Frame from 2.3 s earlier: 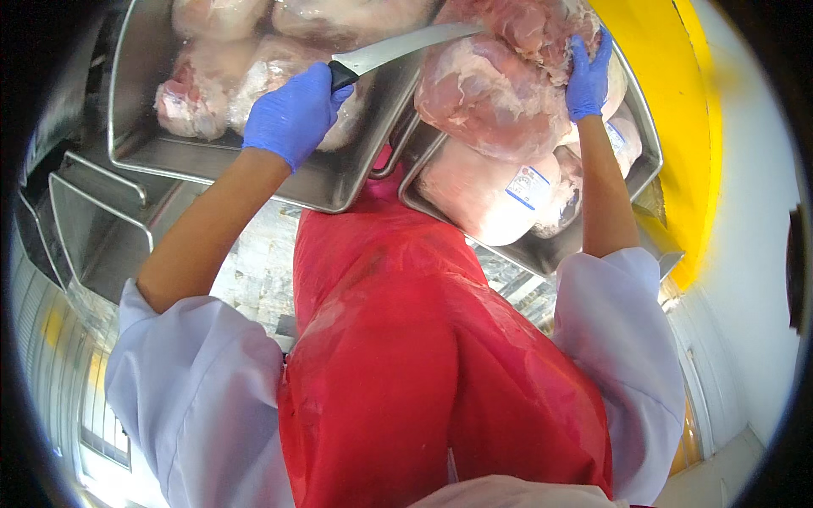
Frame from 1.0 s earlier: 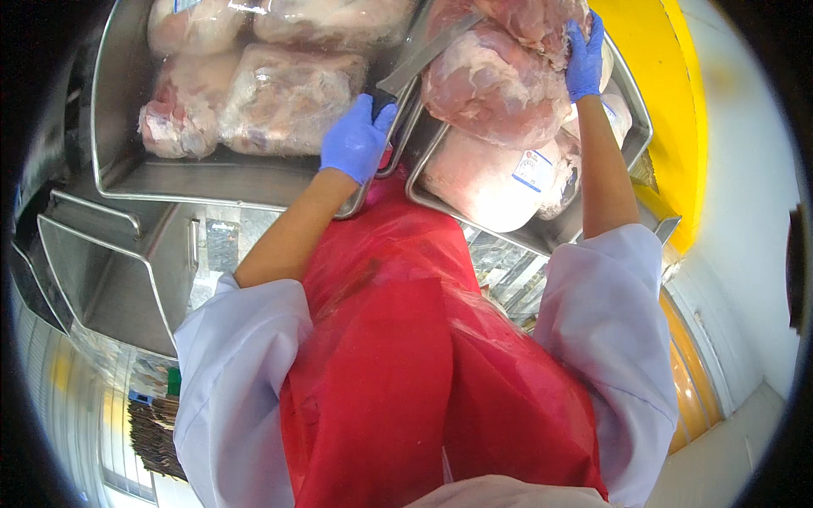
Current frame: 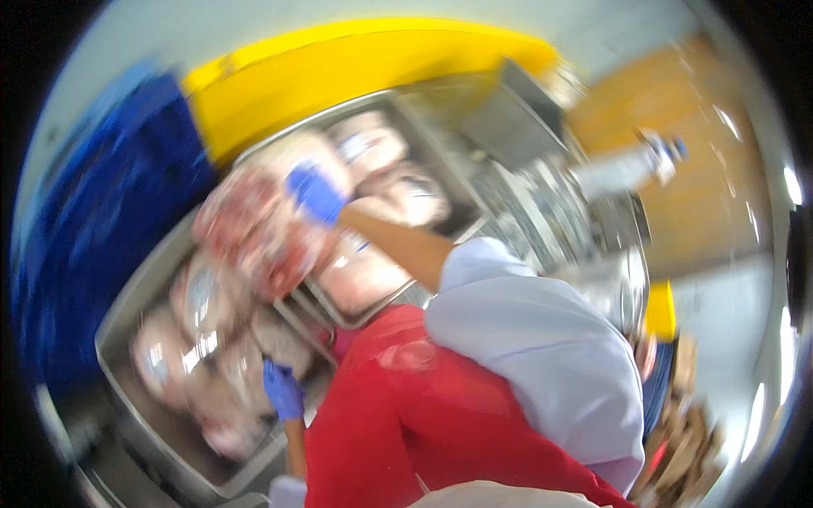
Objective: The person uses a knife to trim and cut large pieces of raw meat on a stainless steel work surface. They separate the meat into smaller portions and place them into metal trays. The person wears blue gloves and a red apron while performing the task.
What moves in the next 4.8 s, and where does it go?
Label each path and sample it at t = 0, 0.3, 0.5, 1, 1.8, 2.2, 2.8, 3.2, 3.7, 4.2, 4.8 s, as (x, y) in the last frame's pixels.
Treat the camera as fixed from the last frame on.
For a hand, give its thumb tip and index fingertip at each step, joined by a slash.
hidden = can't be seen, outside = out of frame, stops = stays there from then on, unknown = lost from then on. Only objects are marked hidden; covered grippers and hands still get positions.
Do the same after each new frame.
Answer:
black-handled butcher knife: (260, 349) (242, 259) (259, 223) (348, 224) (344, 231) (350, 243) (339, 249) (340, 247) (349, 254) (347, 239) (314, 238)
left hand: (276, 361)/(278, 361) (272, 303)/(264, 295) (283, 285)/(271, 269) (233, 255)/(215, 261) (218, 249)/(219, 251) (207, 268)/(209, 273) (212, 238)/(207, 233) (201, 243)/(203, 243) (210, 240)/(215, 243) (224, 248)/(223, 249) (285, 287)/(299, 287)
right hand: (284, 190)/(288, 194) (264, 311)/(272, 310) (262, 277)/(271, 282) (343, 253)/(340, 268) (340, 247)/(340, 263) (347, 257)/(346, 274) (339, 264)/(340, 278) (341, 260)/(343, 275) (341, 266)/(342, 281) (346, 258)/(344, 271) (316, 263)/(313, 264)

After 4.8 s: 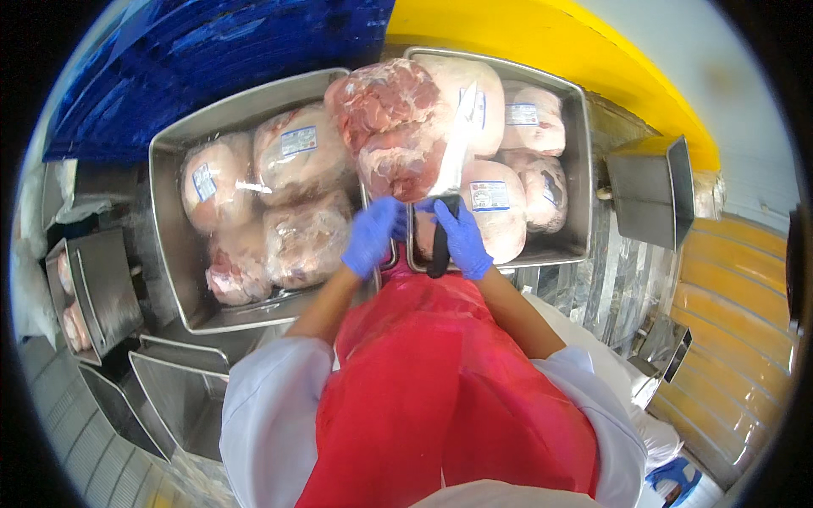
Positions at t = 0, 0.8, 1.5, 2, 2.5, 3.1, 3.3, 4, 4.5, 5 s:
black-handled butcher knife: (451, 178) (309, 204) (275, 241) (259, 236) (212, 287) (308, 347) (316, 377) (299, 391) (255, 344) outside
large unwrapped raw pork cut: (390, 127) (390, 127) (405, 143) (372, 136) (264, 252) stops
left hand: (389, 198)/(401, 207) (343, 257)/(333, 258) (309, 285)/(307, 295) (293, 277)/(291, 289) (263, 313)/(268, 324) (364, 360)/(365, 367) (369, 378)/(373, 383) (337, 397)/(342, 398) (291, 379)/(280, 373) (274, 13)/(248, 5)
right hand: (437, 202)/(431, 198) (469, 114)/(474, 105) (452, 111)/(438, 116) (394, 141)/(420, 86) (326, 230)/(308, 179) (482, 217)/(474, 183) (478, 220)/(469, 181) (412, 248)/(406, 207) (411, 277)/(423, 241) (421, 243)/(433, 220)

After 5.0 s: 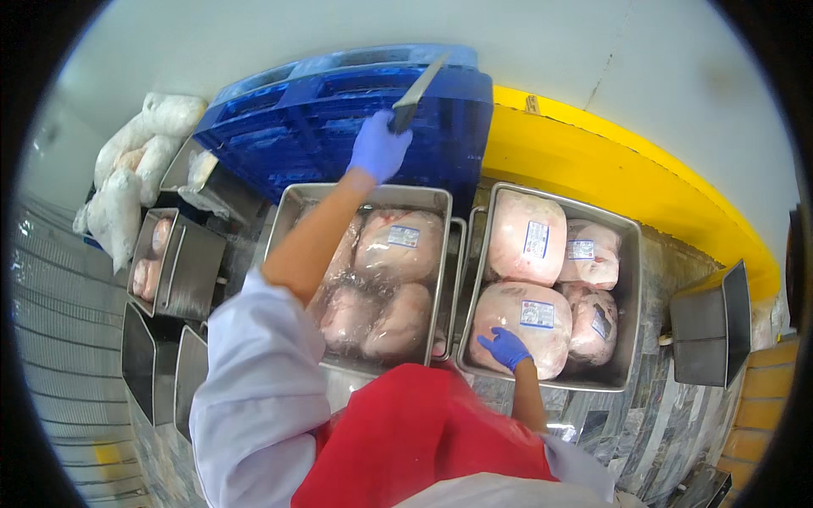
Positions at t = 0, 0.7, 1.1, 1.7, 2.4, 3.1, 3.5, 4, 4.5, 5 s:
oblong pale raw pork cut: (398, 323) (398, 323) (398, 323) (413, 337) (402, 322) (392, 304) (378, 272) (368, 305) (392, 324) (383, 325)
clear plastic meat wrapper: (398, 323) (398, 323) (398, 323) (410, 338) (401, 317) (386, 282) (377, 249) (308, 330) (358, 367) (392, 353)
left hand: (407, 135)/(392, 123) (461, 72)/(453, 65) (356, 272)/(352, 271) (399, 321)/(394, 325) (394, 284)/(392, 292) (373, 217)/(380, 216) (379, 230)/(380, 224) (263, 343)/(270, 361) (324, 372)/(322, 365) (394, 350)/(399, 337)
right hand: (476, 345)/(491, 332) (501, 361)/(512, 359) (522, 325)/(553, 315) (524, 328)/(553, 318) (512, 329)/(545, 316) (513, 322)/(543, 310) (513, 321)/(543, 311) (352, 314)/(361, 326) (381, 353)/(380, 352) (395, 376)/(394, 374)

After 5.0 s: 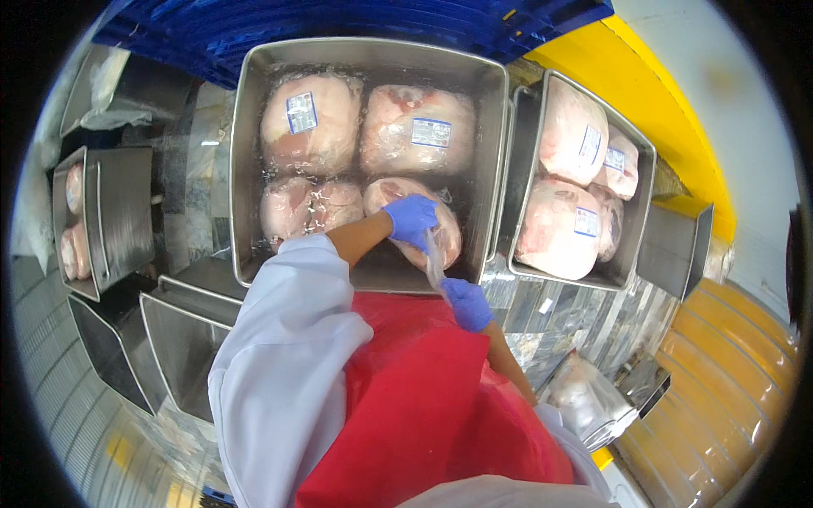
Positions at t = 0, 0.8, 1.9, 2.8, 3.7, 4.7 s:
oblong pale raw pork cut: (413, 221) (441, 211) (431, 221) (426, 217) (417, 222) (436, 199)
clear plastic meat wrapper: (434, 258) (493, 272) (424, 206) (433, 238) (428, 238) (516, 210)
left hand: (432, 252)/(432, 233) (463, 277)/(467, 239) (488, 242)/(478, 236) (394, 275)/(383, 273) (382, 250)/(379, 249) (582, 203)/(577, 205)
right hand: (447, 287)/(441, 283) (538, 298)/(533, 293) (455, 237)/(459, 210) (472, 254)/(492, 247) (479, 244)/(471, 238) (446, 275)/(449, 269)

